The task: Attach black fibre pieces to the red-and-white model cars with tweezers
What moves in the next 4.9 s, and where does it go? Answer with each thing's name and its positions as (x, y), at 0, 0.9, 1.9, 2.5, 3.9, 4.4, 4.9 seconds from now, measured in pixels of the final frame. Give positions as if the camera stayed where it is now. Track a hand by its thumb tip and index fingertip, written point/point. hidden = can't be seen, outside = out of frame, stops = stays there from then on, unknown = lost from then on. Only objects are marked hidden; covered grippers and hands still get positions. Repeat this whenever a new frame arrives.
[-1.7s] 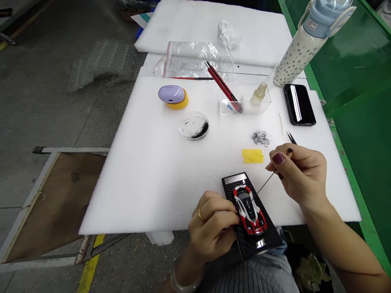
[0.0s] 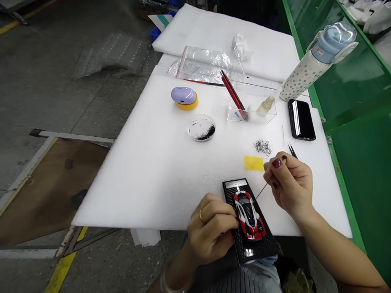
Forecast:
red-and-white model car on black base: (248, 218) (249, 217) (248, 217) (248, 218) (249, 216) (257, 215) (256, 217)
black tweezers with yellow band: (293, 151) (293, 151) (293, 151) (293, 151) (299, 171) (330, 161) (306, 146)
thin glue applicator needle with dark knob: (269, 181) (301, 166) (274, 183) (275, 185) (276, 97) stops
left hand: (232, 218)/(237, 226) (233, 218)/(236, 226) (238, 220)/(237, 225) (238, 222)/(237, 226) (227, 222)/(237, 227) (230, 216)/(246, 221) (229, 210)/(241, 216)
right hand: (271, 158)/(270, 178) (347, 127)/(323, 150) (279, 162)/(274, 181) (282, 165)/(275, 182) (306, 183)/(307, 189) (346, 162)/(339, 164) (292, 147)/(290, 153)

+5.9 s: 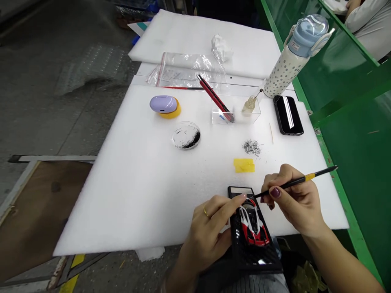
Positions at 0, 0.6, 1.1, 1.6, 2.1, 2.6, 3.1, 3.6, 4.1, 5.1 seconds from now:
black tweezers with yellow band: (296, 181) (300, 163) (296, 155) (294, 154) (296, 172) (284, 170) (286, 170) (304, 204) (294, 213) (291, 213)
left hand: (238, 220)/(244, 196) (235, 218)/(243, 208) (235, 219)/(244, 212) (236, 220)/(243, 212) (234, 219)/(243, 213) (233, 221)/(243, 213) (235, 221)/(244, 212) (238, 224)/(239, 220) stops
right hand: (269, 188)/(273, 189) (277, 162)/(285, 170) (273, 159)/(284, 161) (270, 159)/(283, 160) (272, 167)/(281, 172) (260, 167)/(271, 171) (261, 166)/(271, 170) (288, 201)/(295, 207) (282, 215)/(289, 219) (279, 218)/(286, 219)

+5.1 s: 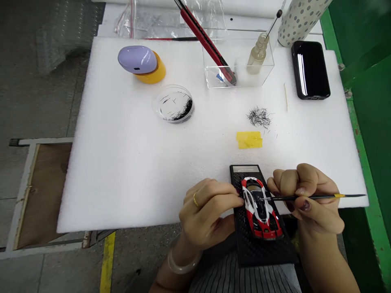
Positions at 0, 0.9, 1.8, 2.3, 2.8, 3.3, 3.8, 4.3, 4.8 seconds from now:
red-and-white model car on black base: (260, 210) (260, 208) (352, 240) outside outside stops
black tweezers with yellow band: (315, 197) (316, 196) (358, 215) outside (284, 184) (293, 187) stops
left hand: (247, 207)/(241, 203) (244, 203)/(240, 201) (303, 206)/(305, 216) (302, 286)/(295, 281) unknown
right hand: (296, 202)/(304, 203) (301, 202)/(307, 201) (315, 208)/(328, 206) outside (278, 169)/(269, 168) (281, 172)/(275, 173) stops

